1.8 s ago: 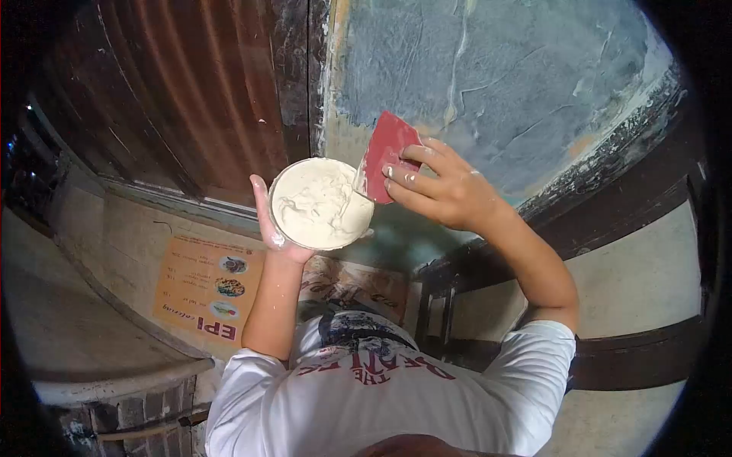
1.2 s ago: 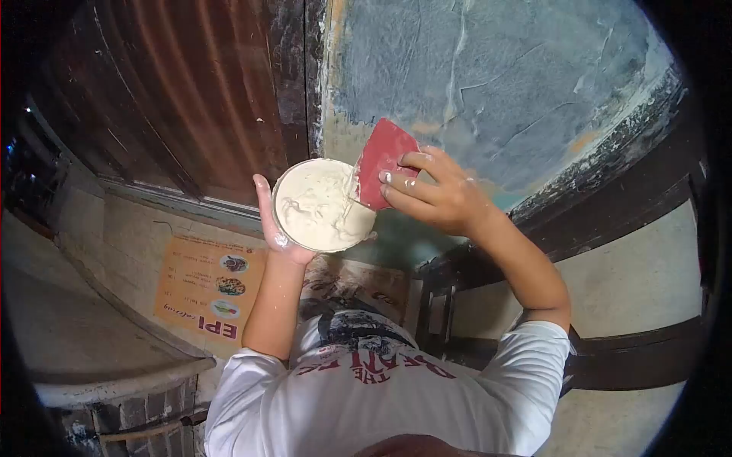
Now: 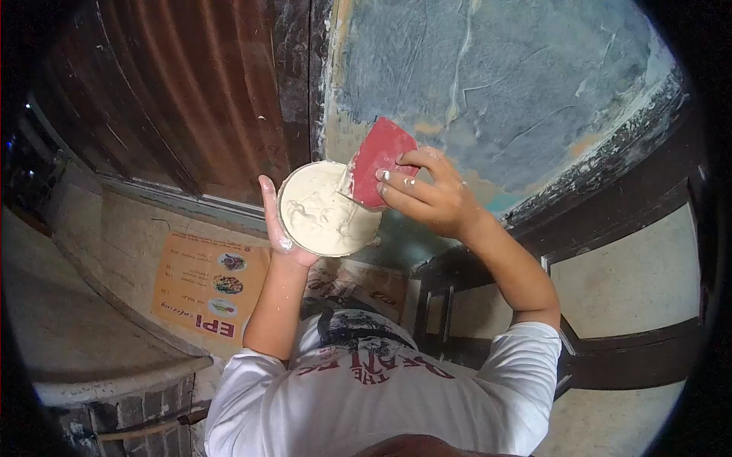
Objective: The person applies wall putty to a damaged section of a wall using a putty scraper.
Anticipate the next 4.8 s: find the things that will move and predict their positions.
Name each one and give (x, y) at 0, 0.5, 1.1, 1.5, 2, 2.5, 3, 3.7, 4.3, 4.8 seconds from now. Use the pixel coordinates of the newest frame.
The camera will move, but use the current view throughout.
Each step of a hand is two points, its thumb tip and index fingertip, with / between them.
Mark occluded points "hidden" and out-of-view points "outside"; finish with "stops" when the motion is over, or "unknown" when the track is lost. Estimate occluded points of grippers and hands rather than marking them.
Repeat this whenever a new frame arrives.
round tub of white putty: (329, 208) (330, 211) (339, 209) (332, 209) (323, 209) (324, 209) (323, 211) (318, 212) (315, 215) (313, 218)
red plastic putty scraper: (381, 162) (385, 162) (391, 161) (471, 144) (449, 169) (448, 169) (449, 166) (440, 168) (431, 173) (438, 182)

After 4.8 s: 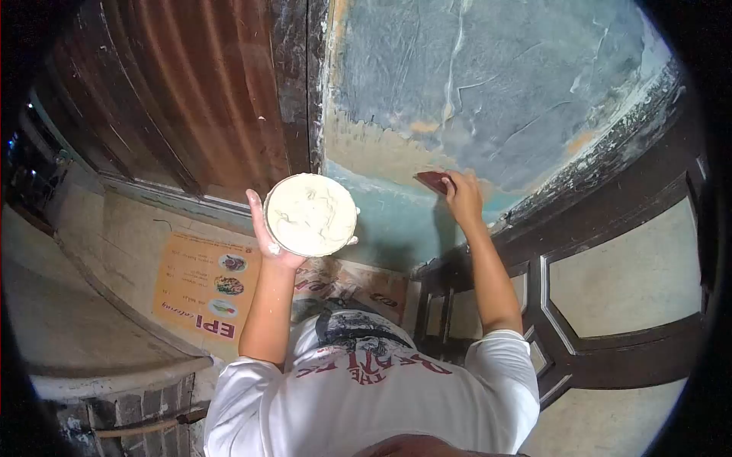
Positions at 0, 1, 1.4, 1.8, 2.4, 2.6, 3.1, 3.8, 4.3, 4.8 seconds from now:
round tub of white putty: (310, 215) (316, 216) (316, 216) (320, 214) (344, 201) (348, 198) (370, 192) (388, 202) (392, 204) (385, 206)
red plastic putty scraper: (435, 181) (445, 171) (452, 173) (453, 174) (425, 168) (425, 162) (447, 154) (458, 166) (458, 171) (492, 154)
left hand: (247, 193)/(304, 176) (252, 191)/(315, 177) (254, 190)/(313, 177) (257, 189)/(317, 176) (275, 171)/(344, 158) (280, 167)/(350, 154) (296, 162)/(369, 148) (319, 167)/(390, 156) (325, 169)/(393, 159) (318, 174)/(387, 164)
right hand: (448, 178)/(448, 170) (458, 171)/(459, 163) (463, 173)/(465, 166) (464, 173)/(467, 165) (449, 201)/(435, 188) (447, 203)/(438, 191) (466, 196)/(459, 183) (474, 205)/(471, 193) (473, 205)/(468, 192) (508, 167)/(505, 155)

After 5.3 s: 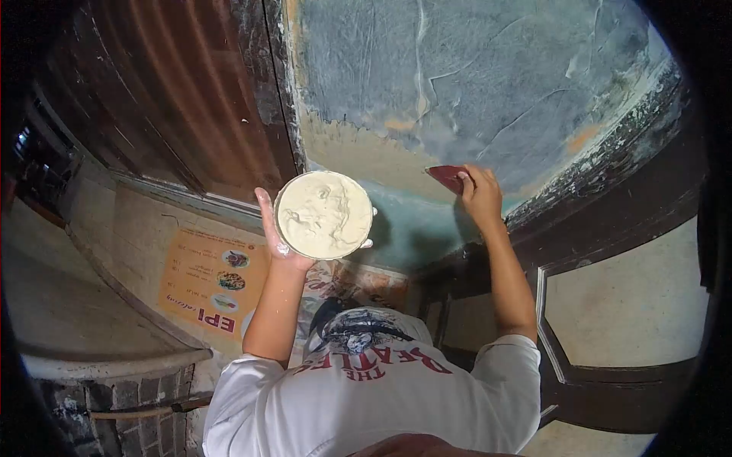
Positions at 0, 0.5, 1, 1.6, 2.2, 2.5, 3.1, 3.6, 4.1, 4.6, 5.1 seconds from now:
round tub of white putty: (323, 215) (318, 215) (317, 213) (315, 215) (315, 213) (315, 213) (311, 216) (309, 217) (308, 220) (310, 218) (317, 213)
red plastic putty scraper: (450, 176) (446, 172) (446, 175) (448, 171) (452, 164) (443, 171) (448, 162) (443, 167) (439, 169) (432, 167) (395, 181)
right hand: (463, 173)/(464, 166) (463, 170)/(464, 162) (461, 173)/(462, 165) (463, 171)/(464, 163) (466, 166)/(467, 158) (457, 170)/(458, 163) (461, 163)/(463, 155) (457, 166)/(459, 159) (453, 165)/(455, 158) (452, 171)/(448, 161) (413, 221)/(402, 211)

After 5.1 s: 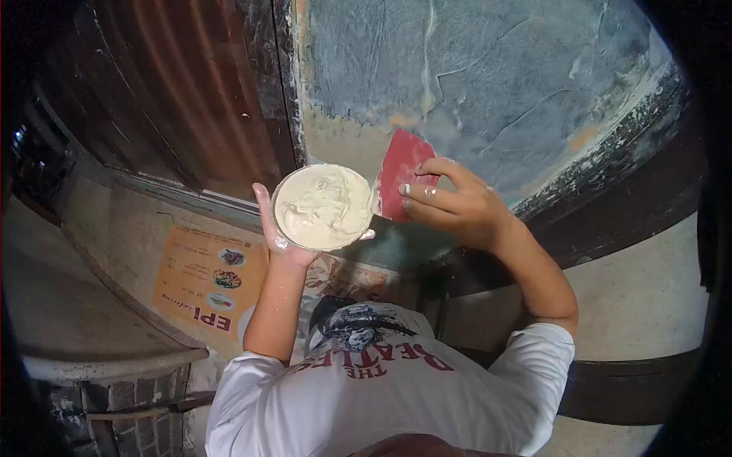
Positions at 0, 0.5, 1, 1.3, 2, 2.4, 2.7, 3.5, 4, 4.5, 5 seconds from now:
red plastic putty scraper: (405, 175) (398, 181) (429, 168) (461, 167) (460, 171) (456, 174) (454, 174) (461, 171) (452, 178) stops
right hand: (422, 215)/(412, 204) (410, 222)/(406, 207) (453, 195)/(439, 182) (479, 172)/(475, 161) (472, 169)/(472, 160) (469, 172)/(469, 163) (470, 172)/(470, 163) (475, 169)/(477, 161) (468, 175)/(469, 166) stops

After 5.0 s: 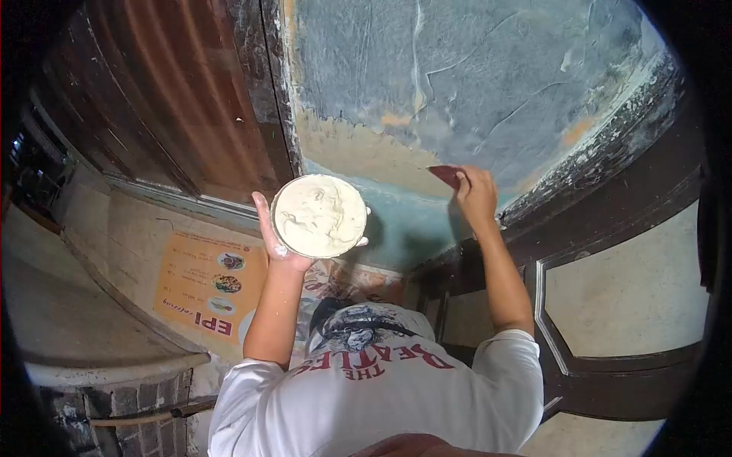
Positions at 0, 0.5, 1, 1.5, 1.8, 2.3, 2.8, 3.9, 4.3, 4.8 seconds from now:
round tub of white putty: (319, 216) (320, 218) (321, 221) (334, 215) (335, 222) (334, 234) (338, 213) (326, 260) (317, 255) (310, 240)
red plastic putty scraper: (447, 175) (454, 175) (448, 175) (418, 199) (410, 214) (403, 232) (417, 205) (468, 176) (464, 172) (464, 179)
left hand: (253, 196)/(313, 178) (253, 197)/(312, 180) (255, 200)/(312, 181) (260, 189)/(326, 171) (265, 195)/(330, 179) (262, 206)/(331, 190) (271, 179)/(341, 169) (255, 268)/(300, 230) (245, 264)/(290, 225) (237, 244)/(285, 207)
right hand: (462, 175)/(461, 166) (468, 175)/(468, 166) (464, 178)/(460, 169) (435, 235)/(426, 227) (425, 253)/(421, 242) (421, 263)/(409, 258) (451, 219)/(440, 209) (477, 173)/(478, 165) (475, 170)/(475, 163) (477, 175)/(478, 168)

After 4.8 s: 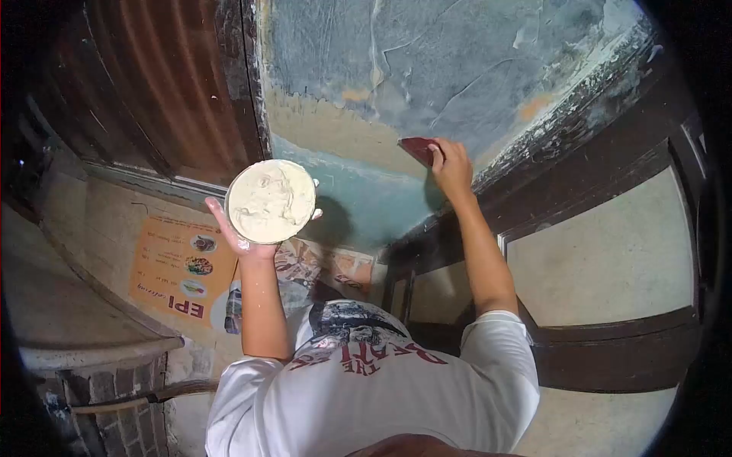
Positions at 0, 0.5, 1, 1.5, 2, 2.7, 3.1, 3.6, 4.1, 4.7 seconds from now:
round tub of white putty: (270, 201) (268, 202) (272, 196) (277, 195) (290, 198) (303, 204) (302, 204) (303, 207) (303, 212) (314, 213)
red plastic putty scraper: (420, 150) (416, 149) (417, 154) (424, 147) (420, 137) (379, 162) (387, 163) (354, 154) (345, 156) (358, 152)
left hand: (204, 204)/(249, 172) (204, 202)/(250, 169) (209, 194)/(255, 164) (214, 191)/(261, 163) (228, 190)/(277, 166) (238, 188)/(293, 167) (234, 191)/(291, 164) (235, 193)/(294, 167) (234, 196)/(293, 168) (245, 194)/(307, 168)
right hand: (433, 146)/(434, 139) (430, 145)/(432, 138) (431, 148)/(432, 142) (437, 143)/(439, 137) (434, 136)/(434, 129) (402, 189)/(393, 179) (407, 152)/(399, 138) (370, 186)/(351, 176) (362, 200)/(343, 187) (371, 188)/(358, 177)

